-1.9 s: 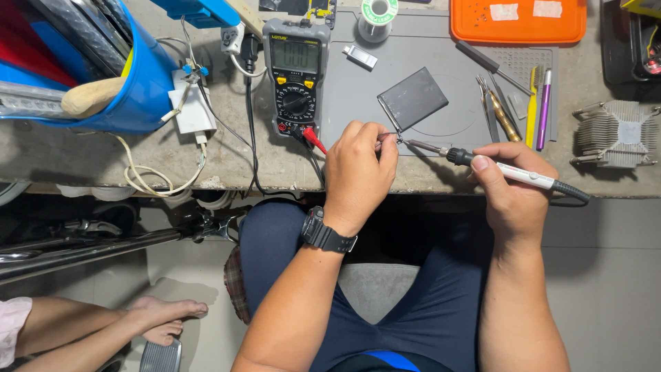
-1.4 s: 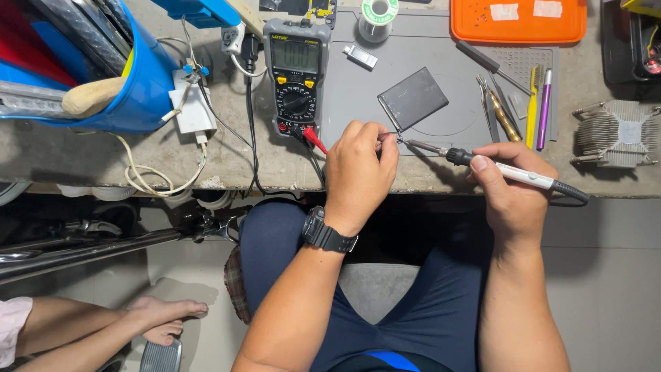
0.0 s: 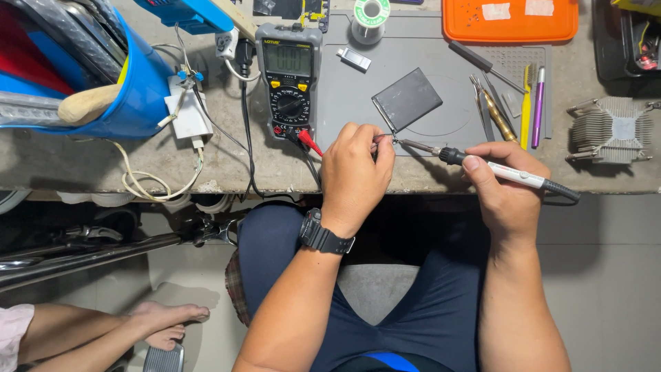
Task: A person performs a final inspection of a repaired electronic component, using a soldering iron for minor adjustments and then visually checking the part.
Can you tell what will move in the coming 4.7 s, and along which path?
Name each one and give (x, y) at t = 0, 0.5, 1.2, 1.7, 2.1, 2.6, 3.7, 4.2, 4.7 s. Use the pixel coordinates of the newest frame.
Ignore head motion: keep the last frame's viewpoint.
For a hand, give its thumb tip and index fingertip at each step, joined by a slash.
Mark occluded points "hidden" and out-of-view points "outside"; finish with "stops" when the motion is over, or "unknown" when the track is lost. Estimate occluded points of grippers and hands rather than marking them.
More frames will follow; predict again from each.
soldering iron with white and black handle: (479, 164) (480, 164) (475, 174) (472, 183) (472, 180) (494, 173) (499, 162) stops
thin dark two-lead wire: (384, 136) (384, 136) (384, 136) (384, 136) (383, 137) (384, 137) (367, 163) stops
left hand: (385, 138)/(380, 144) (385, 139)/(381, 142) (385, 140)/(381, 142) (385, 140)/(381, 143) (385, 141)/(380, 145) (384, 140)/(381, 144) (392, 178)/(390, 146) (430, 336)/(447, 320) (447, 277)/(462, 261)
right hand: (468, 156)/(471, 153) (468, 157)/(472, 153) (459, 169)/(466, 162) (452, 180)/(462, 175) (454, 176)/(463, 165) (474, 172)/(484, 160) (484, 156)/(494, 145) stops

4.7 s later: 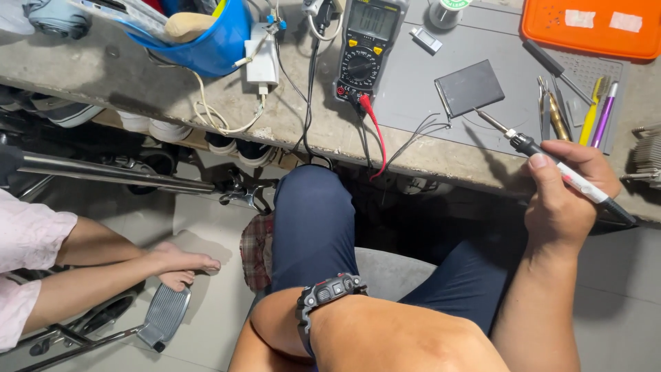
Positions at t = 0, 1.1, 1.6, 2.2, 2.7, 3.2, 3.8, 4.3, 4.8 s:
soldering iron with white and black handle: (549, 162) (636, 103) (550, 122) (549, 124) (551, 125) (560, 124) (540, 128) (542, 130) (560, 130)
thin dark two-lead wire: (418, 131) (441, 121) (443, 114) (442, 115) (445, 115) (433, 116) (430, 120) (429, 123) hidden
left hand: (497, 227)/(516, 213) (426, 110)/(437, 93) (440, 114)/(443, 98) (434, 122)/(446, 103) (434, 122)/(447, 106) (437, 118)/(434, 109) (431, 118)/(424, 121) (438, 122)/(430, 107) (453, 106)/(450, 62)
right hand: (535, 156)/(547, 146) (644, 96)/(647, 83) (528, 108)/(536, 98) (526, 112)/(531, 107) (529, 112)/(532, 105) (550, 116)/(558, 96) (518, 119)/(534, 109) (524, 118)/(539, 108) (547, 116)/(558, 109)

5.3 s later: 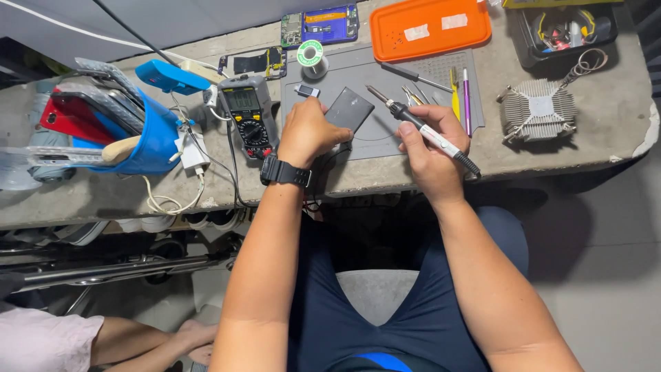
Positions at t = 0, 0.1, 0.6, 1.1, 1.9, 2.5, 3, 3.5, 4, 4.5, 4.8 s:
soldering iron with white and black handle: (420, 128) (422, 127) (425, 125) (456, 116) (438, 120) (433, 119) (429, 122) (427, 122) (421, 125) stops
flat black phone battery: (347, 113) (347, 111) (353, 100) (379, 127) stops
left hand: (349, 134)/(323, 113) (349, 134)/(324, 116) (348, 110)/(332, 108) (391, 159)/(377, 146) (335, 160)/(334, 155) (328, 147)/(325, 145) (333, 152)/(331, 153) stops
right hand: (403, 120)/(410, 113) (405, 120)/(412, 112) (409, 117)/(416, 109) (446, 107)/(457, 100) (426, 115)/(439, 106) (421, 117)/(434, 106) (416, 118)/(429, 108) (414, 117)/(427, 108) (405, 126)/(419, 112) stops

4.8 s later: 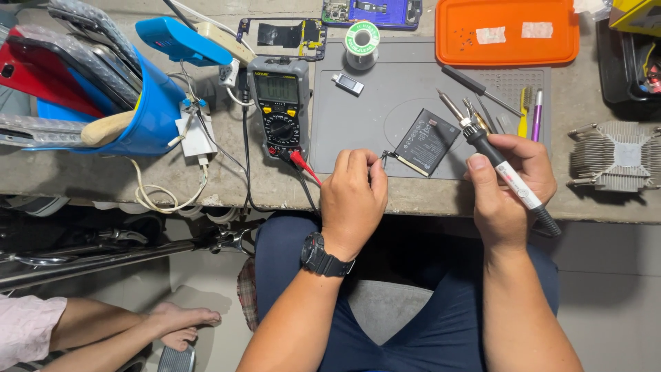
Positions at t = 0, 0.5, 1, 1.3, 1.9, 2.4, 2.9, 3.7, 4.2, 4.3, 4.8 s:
soldering iron with white and black handle: (495, 159) (497, 163) (446, 152) (447, 149) stops
thin dark two-lead wire: (376, 163) (380, 163) (380, 163) (380, 164) (380, 165) (382, 168) (390, 172) stops
right hand: (475, 155)/(492, 142) (476, 155)/(486, 134) (413, 168)/(424, 144) (422, 164)/(427, 143) (413, 170)/(424, 141) (421, 154)/(428, 135) (416, 155)/(427, 135) (417, 154)/(425, 142) stops

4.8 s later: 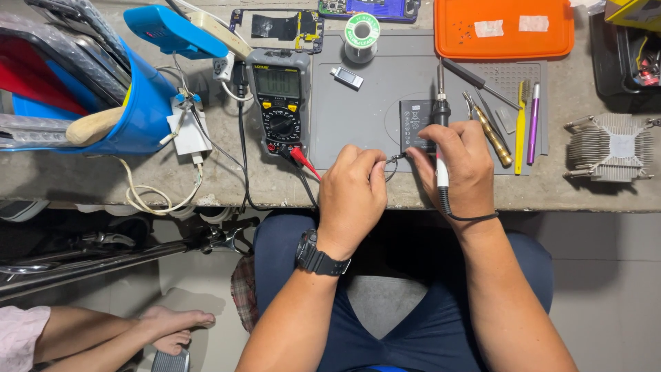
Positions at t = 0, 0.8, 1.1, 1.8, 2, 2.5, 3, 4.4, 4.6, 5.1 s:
left hand: (379, 163)/(382, 161) (380, 163)/(383, 160) (379, 162)/(382, 161) (379, 153)/(389, 150) (382, 153)/(387, 145) (379, 157)/(389, 157) stops

